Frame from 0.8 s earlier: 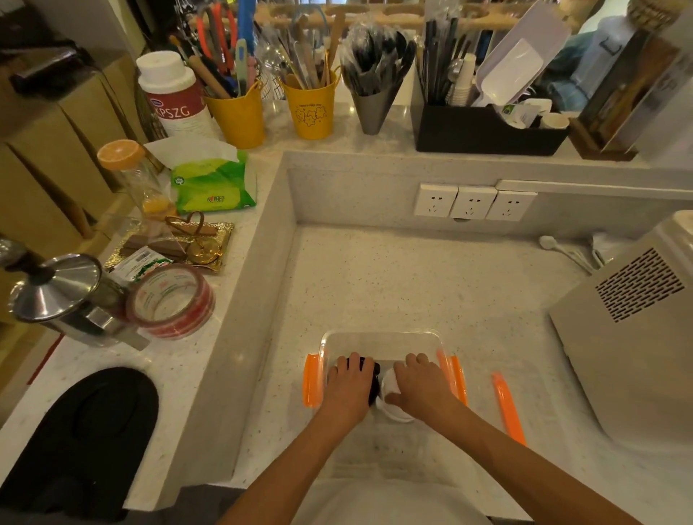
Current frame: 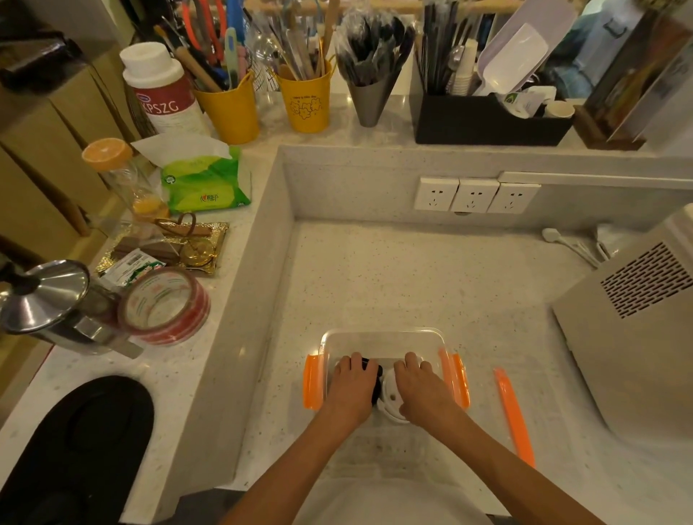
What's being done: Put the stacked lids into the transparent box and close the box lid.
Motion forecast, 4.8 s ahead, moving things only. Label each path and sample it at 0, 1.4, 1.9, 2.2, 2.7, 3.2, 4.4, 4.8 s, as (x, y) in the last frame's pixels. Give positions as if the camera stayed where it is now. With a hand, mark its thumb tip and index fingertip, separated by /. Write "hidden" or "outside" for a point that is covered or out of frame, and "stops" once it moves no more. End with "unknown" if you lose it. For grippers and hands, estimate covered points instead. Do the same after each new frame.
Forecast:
transparent box lid with orange handle: (515, 416) (515, 416) (515, 416) (537, 421) (405, 312) (382, 369) (381, 364) (382, 362)
stack of black cup lids: (368, 380) (355, 371) stops
left hand: (369, 391)/(372, 363) (318, 357)/(325, 333) (498, 348)/(498, 334) (514, 368)/(505, 342) (349, 303)/(338, 291) (327, 379)/(319, 363) (325, 357)/(325, 348) (323, 355)/(318, 340)
right hand: (404, 401)/(400, 369) (438, 369)/(444, 345) (542, 474)/(564, 476) (555, 493)/(565, 487) (463, 324)/(465, 308) (448, 389)/(452, 360) (438, 373)/(466, 354) (444, 366)/(452, 360)

